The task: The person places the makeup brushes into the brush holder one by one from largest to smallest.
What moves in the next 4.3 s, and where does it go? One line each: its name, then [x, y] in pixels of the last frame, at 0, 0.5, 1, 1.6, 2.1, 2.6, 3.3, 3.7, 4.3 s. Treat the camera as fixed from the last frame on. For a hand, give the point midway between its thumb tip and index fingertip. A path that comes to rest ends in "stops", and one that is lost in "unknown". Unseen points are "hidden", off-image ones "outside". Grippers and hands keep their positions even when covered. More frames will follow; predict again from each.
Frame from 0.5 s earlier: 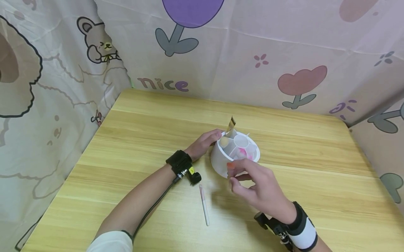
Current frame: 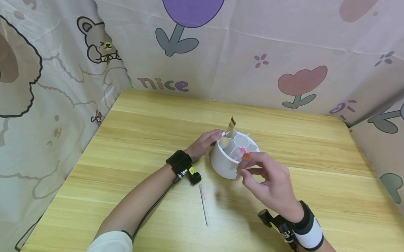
orange-tipped makeup brush: [243, 165] [251, 160] [259, 153] [267, 148] [269, 144] [266, 143] [263, 144] [261, 145] [259, 145]
right hand: [248, 167] [259, 162] [266, 155] [275, 149] [278, 143] [274, 142] [271, 143] [268, 145] [265, 146]

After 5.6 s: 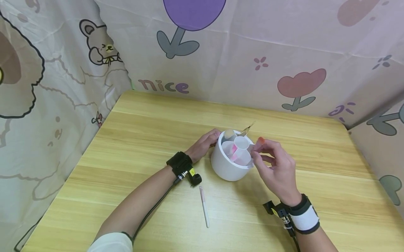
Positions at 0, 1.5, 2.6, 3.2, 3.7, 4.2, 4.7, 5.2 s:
orange-tipped makeup brush: [256, 148] [250, 152] [250, 151] [249, 151] [249, 152] [248, 153] [244, 158] [244, 158]
right hand: [260, 150] [255, 157] [256, 156] [255, 157] [254, 157] [255, 160] [248, 169] [224, 192]

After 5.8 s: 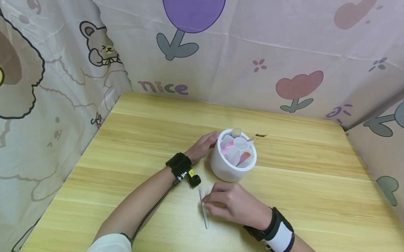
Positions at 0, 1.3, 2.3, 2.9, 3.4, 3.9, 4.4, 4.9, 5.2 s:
thin white and pink makeup brush: [203, 207] [210, 208] [213, 207] [213, 207] [214, 207] [217, 202] [223, 196] [234, 185] [245, 177]
right hand: [207, 209] [207, 214] [212, 210] [212, 211] [213, 213] [216, 206] [224, 199] [238, 189] [252, 179]

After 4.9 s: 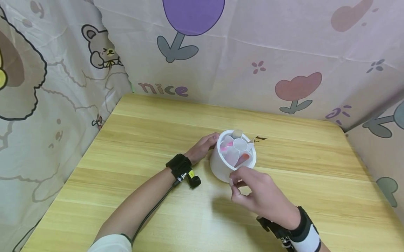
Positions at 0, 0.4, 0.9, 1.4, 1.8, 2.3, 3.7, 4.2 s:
thin white and pink makeup brush: [234, 185] [244, 177] [266, 161] [266, 154] [266, 149] [258, 152] [253, 150] [251, 150]
right hand: [238, 189] [252, 179] [275, 163] unknown

